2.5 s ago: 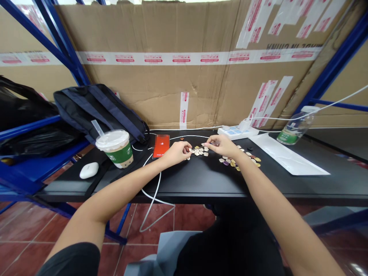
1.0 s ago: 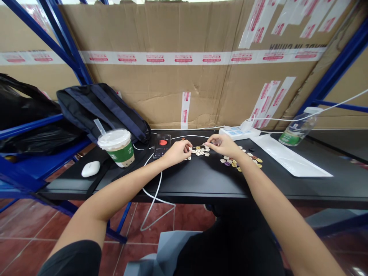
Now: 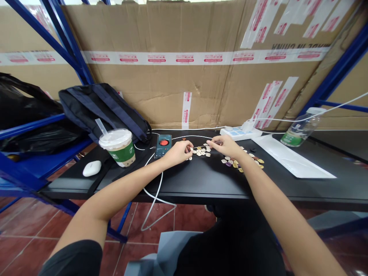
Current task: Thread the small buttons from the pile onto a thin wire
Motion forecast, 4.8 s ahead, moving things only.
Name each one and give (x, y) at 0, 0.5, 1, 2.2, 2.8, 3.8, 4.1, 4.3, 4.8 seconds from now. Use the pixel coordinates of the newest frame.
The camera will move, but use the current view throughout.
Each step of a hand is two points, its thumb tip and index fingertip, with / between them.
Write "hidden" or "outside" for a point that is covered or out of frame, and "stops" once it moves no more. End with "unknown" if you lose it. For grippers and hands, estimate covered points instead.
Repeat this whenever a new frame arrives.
right hand: (207, 142)/(211, 150) (206, 143)/(208, 144) (206, 143)/(209, 141) (207, 139)/(214, 148) (207, 144)/(208, 146) (206, 147)/(210, 150) (207, 144)/(212, 151) (206, 145)/(209, 148) (207, 142)/(211, 146)

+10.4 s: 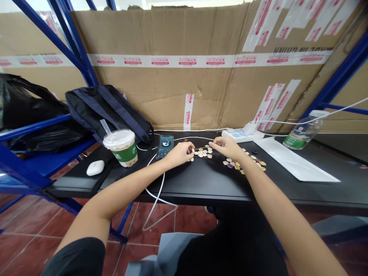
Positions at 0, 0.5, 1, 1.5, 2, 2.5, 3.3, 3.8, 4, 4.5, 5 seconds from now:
thin metal wire: (203, 146) (207, 144) (206, 145) (206, 145) (203, 145) (204, 145) (203, 142) (193, 144) (200, 141) (205, 144) (206, 146)
small white button: (193, 150) (198, 156) (197, 159) (197, 159) hidden hidden hidden hidden hidden hidden hidden
left hand: (193, 154)/(195, 152) (199, 159)/(201, 157) (195, 154)/(198, 151) (187, 151)/(193, 153) (199, 164)/(201, 165) (173, 158)/(179, 141) (163, 141)/(167, 135) (160, 147)/(166, 137) (161, 144)/(165, 135) (200, 165)/(204, 162) (200, 160)/(200, 156)
right hand: (209, 143)/(214, 150) (215, 140)/(219, 147) (215, 140)/(219, 147) (214, 141)/(218, 148) (209, 145)/(212, 146) (210, 145)/(211, 145) (210, 144)/(207, 144) (202, 147)/(199, 146) (209, 145)/(206, 142) (215, 146)/(210, 142) (214, 147)/(211, 143)

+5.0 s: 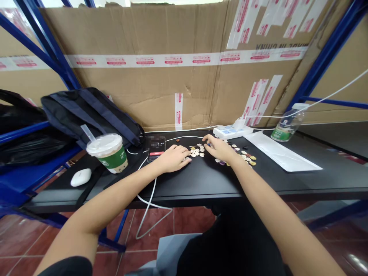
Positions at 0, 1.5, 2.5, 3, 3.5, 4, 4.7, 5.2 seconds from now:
left hand: (191, 160)/(192, 155) (184, 151)/(187, 150) stops
right hand: (206, 145)/(202, 142) (201, 149)/(201, 150) (199, 148)/(200, 151) stops

